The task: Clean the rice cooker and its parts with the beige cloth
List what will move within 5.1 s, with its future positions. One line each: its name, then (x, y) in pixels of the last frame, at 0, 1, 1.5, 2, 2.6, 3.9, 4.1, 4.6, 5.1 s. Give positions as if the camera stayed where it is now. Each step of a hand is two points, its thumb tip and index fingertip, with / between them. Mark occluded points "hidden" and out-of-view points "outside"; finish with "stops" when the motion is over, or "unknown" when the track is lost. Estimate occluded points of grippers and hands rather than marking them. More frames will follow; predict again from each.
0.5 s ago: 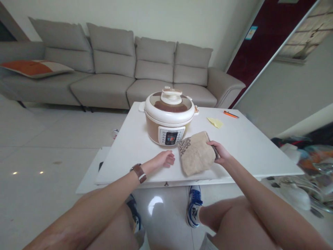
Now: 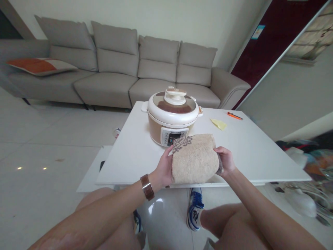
beige patterned cloth: (195, 159) (182, 160) (182, 160) (120, 124) (152, 104) (153, 98) (173, 107) (155, 105) (156, 107)
left hand: (175, 146)/(191, 151) (162, 137)/(176, 141) (164, 142)/(177, 140) (104, 123)/(108, 113) (155, 115)/(150, 104) (157, 109)/(154, 98) (178, 124)/(181, 112) (156, 117)/(152, 105) (157, 117)/(154, 106)
right hand: (213, 151)/(204, 148) (204, 148)/(196, 156) (203, 149)/(199, 149) (204, 136)/(202, 136) (193, 130)/(194, 127) (196, 132)/(196, 129) (197, 133)/(198, 130) (193, 130)/(197, 118) (187, 131)/(191, 115)

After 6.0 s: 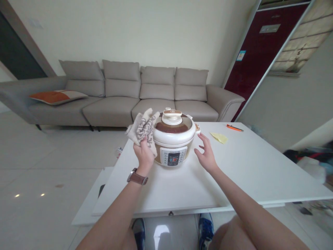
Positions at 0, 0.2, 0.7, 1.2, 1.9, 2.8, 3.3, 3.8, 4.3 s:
beige patterned cloth: (143, 128) (160, 131) (160, 130) (140, 131) (148, 115) (165, 125) (167, 134) (141, 132) (150, 135)
left hand: (144, 137)/(144, 130) (165, 144)/(164, 133) (159, 142)/(158, 128) (141, 134)/(143, 131) (153, 122)/(154, 116) (164, 137)/(165, 127) (171, 151)/(173, 141) (140, 140)/(141, 133) (156, 147)/(156, 137)
right hand: (195, 150)/(197, 135) (195, 149)/(197, 135) (195, 150)/(197, 136) (196, 151)/(196, 138) (194, 151)/(193, 140) (199, 154)/(197, 146) (199, 155)/(197, 147) (202, 156)/(200, 149) (198, 156)/(196, 149)

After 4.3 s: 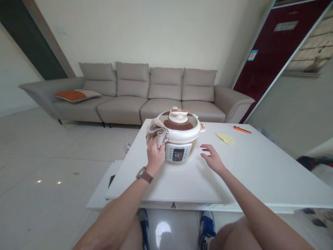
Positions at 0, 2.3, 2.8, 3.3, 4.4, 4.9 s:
beige patterned cloth: (158, 131) (159, 154) (160, 152) (161, 150) (151, 141) (153, 136)
left hand: (162, 142)/(162, 133) (158, 150)/(159, 148) unknown
right hand: (202, 154)/(200, 147) (200, 156)/(197, 151) (200, 157)/(198, 152) (199, 158)/(196, 153) (198, 160)/(195, 156) (197, 160)/(194, 156)

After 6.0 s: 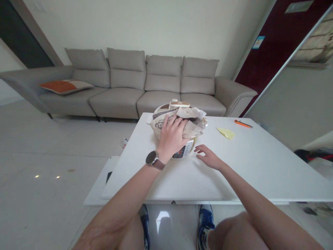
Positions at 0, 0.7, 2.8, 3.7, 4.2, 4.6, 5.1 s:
beige patterned cloth: (180, 122) (177, 153) (135, 126) (182, 151) (182, 148) (182, 158) (180, 143)
left hand: (189, 134)/(188, 120) (178, 169)/(184, 163) (145, 139)/(144, 130) (182, 163)/(192, 161) (181, 163)/(192, 158) (181, 168)/(190, 166) (174, 153)/(185, 144)
right hand: (197, 156)/(194, 153) (209, 157)/(206, 153) (211, 153)/(210, 151) stops

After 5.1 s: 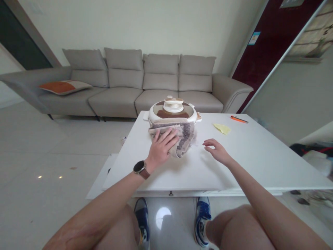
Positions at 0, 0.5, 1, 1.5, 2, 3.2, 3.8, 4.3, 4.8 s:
beige patterned cloth: (174, 136) (174, 142) (173, 145) (175, 147) (182, 166) (184, 115) (180, 114) (189, 113) (184, 115)
left hand: (169, 146)/(179, 138) (175, 156)/(185, 152) (171, 157)/(180, 157) (172, 142)/(176, 136) (181, 160)/(185, 151) (152, 134)/(149, 127) (151, 136)/(150, 128) (152, 136)/(151, 129) (150, 139)/(150, 131)
right hand: (205, 147)/(203, 146) (203, 149)/(201, 148) (204, 149)/(202, 148) (206, 140)/(202, 140) (199, 159)/(189, 156) (187, 126)/(184, 120) (178, 128)/(170, 116) (187, 119)/(185, 115) (186, 121)/(183, 114)

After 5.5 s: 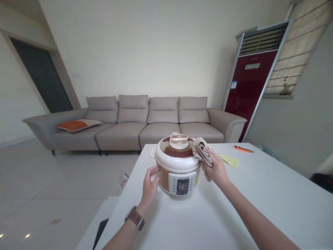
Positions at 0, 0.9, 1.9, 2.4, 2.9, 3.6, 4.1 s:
beige patterned cloth: (202, 153) (204, 166) (202, 181) (207, 168) (204, 175) (206, 153) (213, 153)
left hand: (158, 178)/(158, 170) (161, 174)/(159, 169) (166, 178)/(162, 172) (161, 175)/(158, 172) (161, 175)/(159, 173) stops
right hand: (203, 162)/(200, 152) (207, 181)/(200, 167) (203, 178)/(200, 175) (206, 170)/(202, 167) (202, 177)/(200, 173) (207, 157)/(206, 148) (212, 154)/(210, 151)

